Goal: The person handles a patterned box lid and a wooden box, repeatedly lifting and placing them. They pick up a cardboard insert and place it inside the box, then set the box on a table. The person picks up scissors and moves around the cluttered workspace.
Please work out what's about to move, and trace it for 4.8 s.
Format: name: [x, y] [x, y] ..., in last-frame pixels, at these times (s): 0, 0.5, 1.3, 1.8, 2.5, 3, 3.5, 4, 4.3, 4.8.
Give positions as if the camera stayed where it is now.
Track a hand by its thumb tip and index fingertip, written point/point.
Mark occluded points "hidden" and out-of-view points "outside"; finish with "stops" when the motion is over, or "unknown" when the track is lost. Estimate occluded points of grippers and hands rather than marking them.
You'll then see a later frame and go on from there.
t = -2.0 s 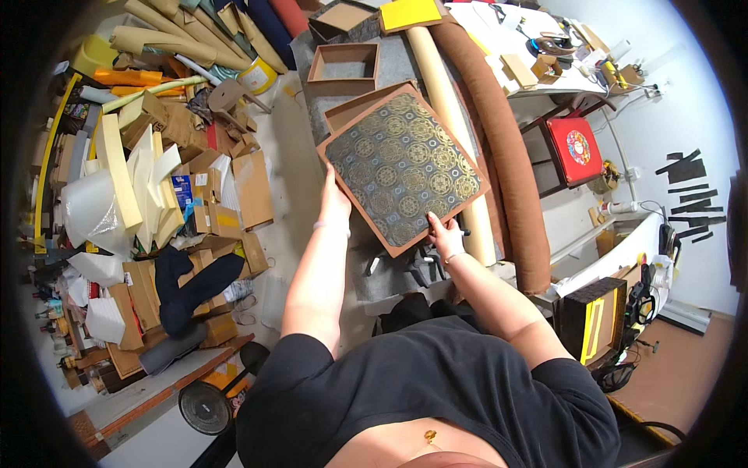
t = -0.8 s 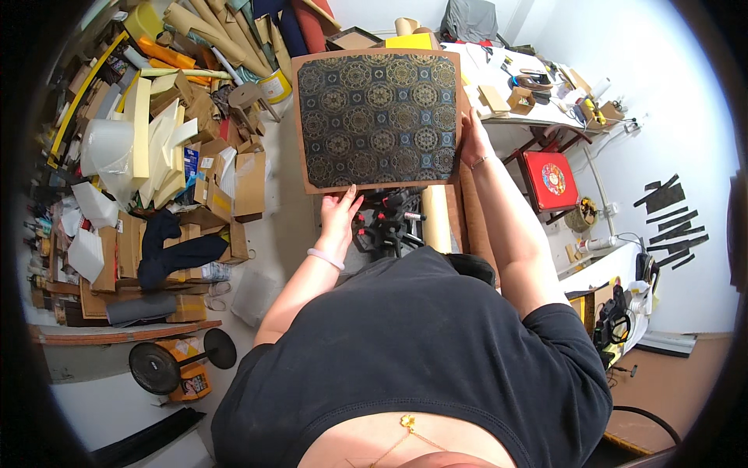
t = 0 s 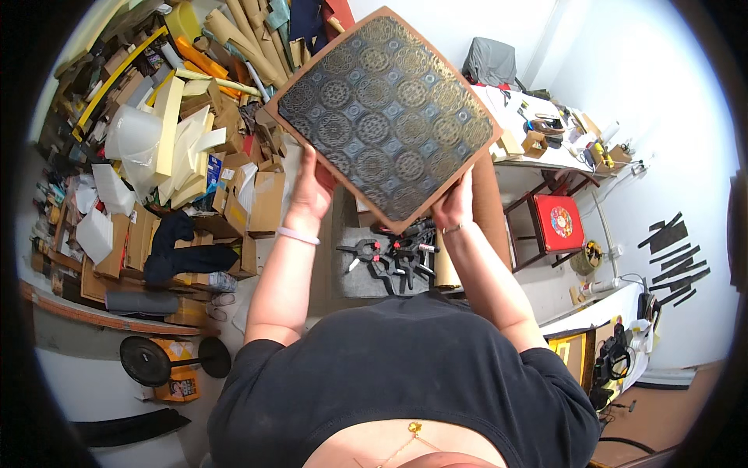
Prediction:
patterned box lid: [383, 115] [378, 195] [393, 216] [397, 222] [394, 237] stops
left hand: [315, 149]/[322, 138] [319, 170]/[335, 172] [316, 194]/[343, 197] [331, 208]/[338, 204] [333, 233]/[333, 216] [333, 235]/[341, 213] [331, 228]/[326, 216] [324, 228]/[323, 220] [323, 231]/[326, 226] [321, 232]/[324, 218]
right hand: [471, 163]/[449, 152] [467, 202]/[437, 207] [476, 216]/[452, 214] [469, 223]/[462, 221] [457, 256]/[456, 233] [460, 252]/[455, 234] [461, 251]/[458, 235] [457, 244]/[457, 232] [453, 243]/[454, 228] [462, 248]/[461, 231]

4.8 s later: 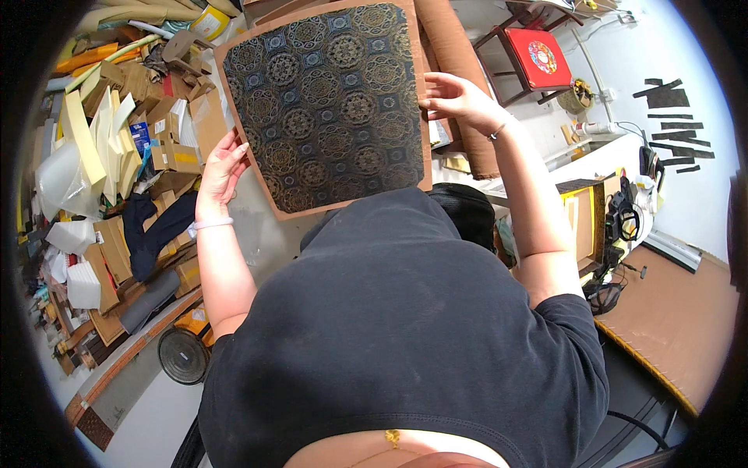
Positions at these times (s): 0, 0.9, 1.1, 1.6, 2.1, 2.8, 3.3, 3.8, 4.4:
patterned box lid: [326, 108] [342, 108] [344, 106] [344, 122] [333, 122] [337, 122] [347, 118] [340, 118] [309, 22]
left hand: [243, 146]/[243, 127] [255, 157]/[249, 125] [255, 160]/[251, 125] [256, 171]/[256, 132] [246, 172]/[239, 137] [242, 175]/[240, 150] [257, 168]/[257, 142] [254, 142]/[274, 130] [214, 57]/[236, 47]
right hand: [426, 102]/[420, 80] [451, 122]/[441, 97] [454, 122]/[444, 98] [454, 134]/[444, 106] [444, 133]/[437, 110] [445, 148]/[438, 118] [456, 140]/[455, 123] [431, 101]/[416, 104] outside

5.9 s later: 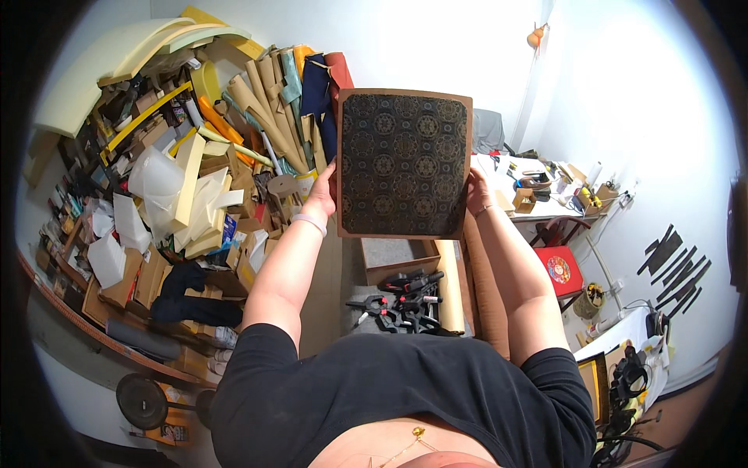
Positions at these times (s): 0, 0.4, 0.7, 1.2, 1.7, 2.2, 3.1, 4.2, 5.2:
patterned box lid: [403, 164] [399, 162] [409, 161] [457, 160] [436, 162] [385, 160] [386, 170] [387, 257] [399, 285]
left hand: [334, 159]/[348, 161] [332, 157]/[344, 156] [343, 158]/[356, 159] [420, 160]/[404, 122] [382, 181]/[378, 177] [306, 171]/[333, 174] [306, 179]/[332, 182] [325, 260]/[344, 269] [343, 285]/[360, 294]
right hand: [470, 166]/[460, 165] [467, 162]/[456, 162] [473, 158]/[464, 161] [437, 141]/[432, 141] [547, 124]/[538, 118] [452, 175]/[437, 177] [449, 193]/[436, 194] [443, 264]/[431, 268] [449, 293]/[439, 297]

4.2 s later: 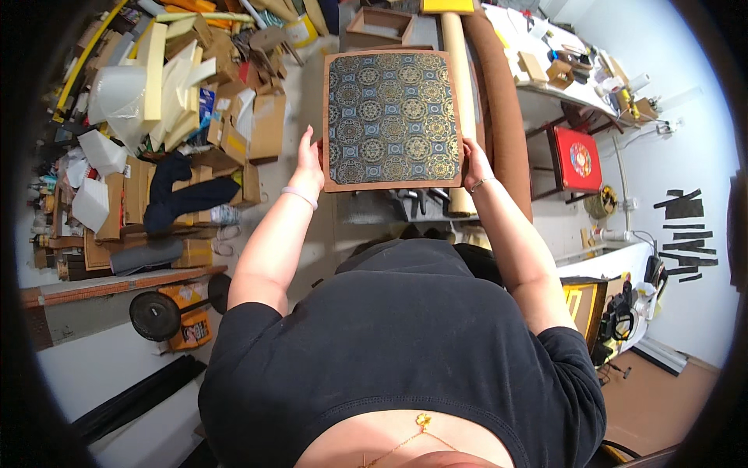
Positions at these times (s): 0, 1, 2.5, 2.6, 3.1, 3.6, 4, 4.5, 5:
patterned box lid: [392, 119] [405, 149] [424, 117] [423, 113] [394, 127] [398, 112] [381, 125] [401, 146] [405, 177]
left hand: [310, 127]/[335, 133] [336, 150]/[358, 158] [410, 201]/[415, 193] [408, 200]/[414, 196] [395, 218]/[403, 219] [349, 186]/[355, 172] [284, 143]/[302, 137] [311, 148]/[325, 140] [330, 179]/[340, 172]
right hand: [463, 135]/[448, 137] [465, 166]/[453, 168] [495, 68]/[493, 78] [497, 60]/[496, 73] [523, 24]/[472, 47] [505, 67]/[480, 70] [467, 159]/[458, 149] [479, 192]/[465, 185] [486, 219]/[470, 217]

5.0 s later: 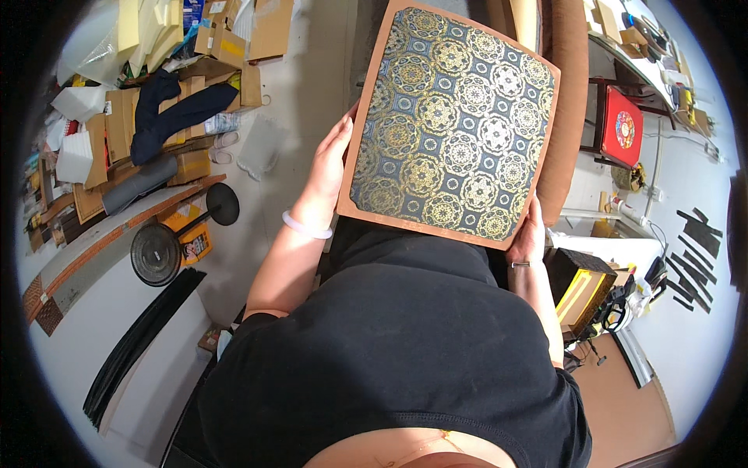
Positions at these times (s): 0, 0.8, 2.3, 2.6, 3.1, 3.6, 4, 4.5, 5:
patterned box lid: [450, 124] [451, 118] outside [567, 101] [600, 157] [643, 191] [638, 179] stops
left hand: [347, 119]/[363, 106] [346, 117]/[362, 104] [416, 1]/outside [477, 69]/[489, 60] [566, 85]/[572, 94] [627, 91]/[632, 104] [626, 86]/[628, 99] stops
right hand: [533, 194]/[515, 184] [536, 181]/[518, 170] [688, 76]/[670, 58] [618, 171]/[605, 156] [594, 238]/[592, 226] [600, 272]/[604, 262] [599, 257]/[603, 246] [591, 251]/[594, 240] [593, 255]/[595, 244]

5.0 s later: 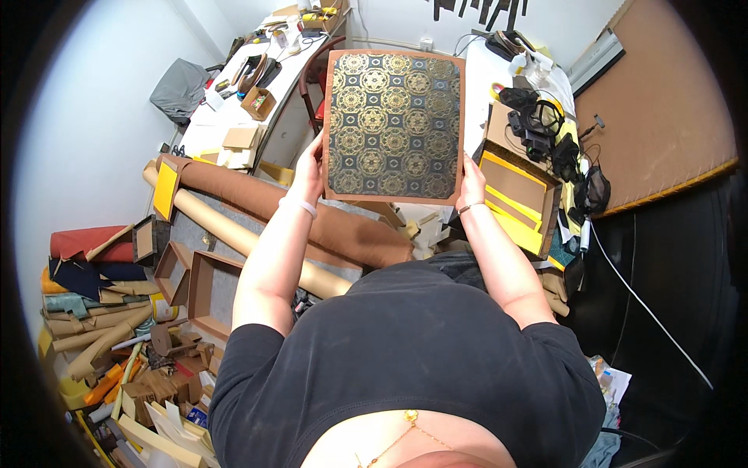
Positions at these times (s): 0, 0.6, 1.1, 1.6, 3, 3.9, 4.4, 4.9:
patterned box lid: [394, 125] [378, 137] [347, 214] [337, 304] [261, 249] [265, 246] stops
left hand: [320, 135]/[331, 130] [321, 161]/[331, 157] [328, 274]/[330, 261] [346, 358]/[346, 348] [258, 292]/[261, 298] [258, 286]/[261, 294] unknown
right hand: [466, 155]/[458, 151] [447, 136]/[438, 137] [387, 170]/[379, 177] [364, 242]/[360, 247] [299, 210]/[294, 207] [301, 203]/[299, 203] [299, 204]/[296, 201] [289, 205]/[291, 200]

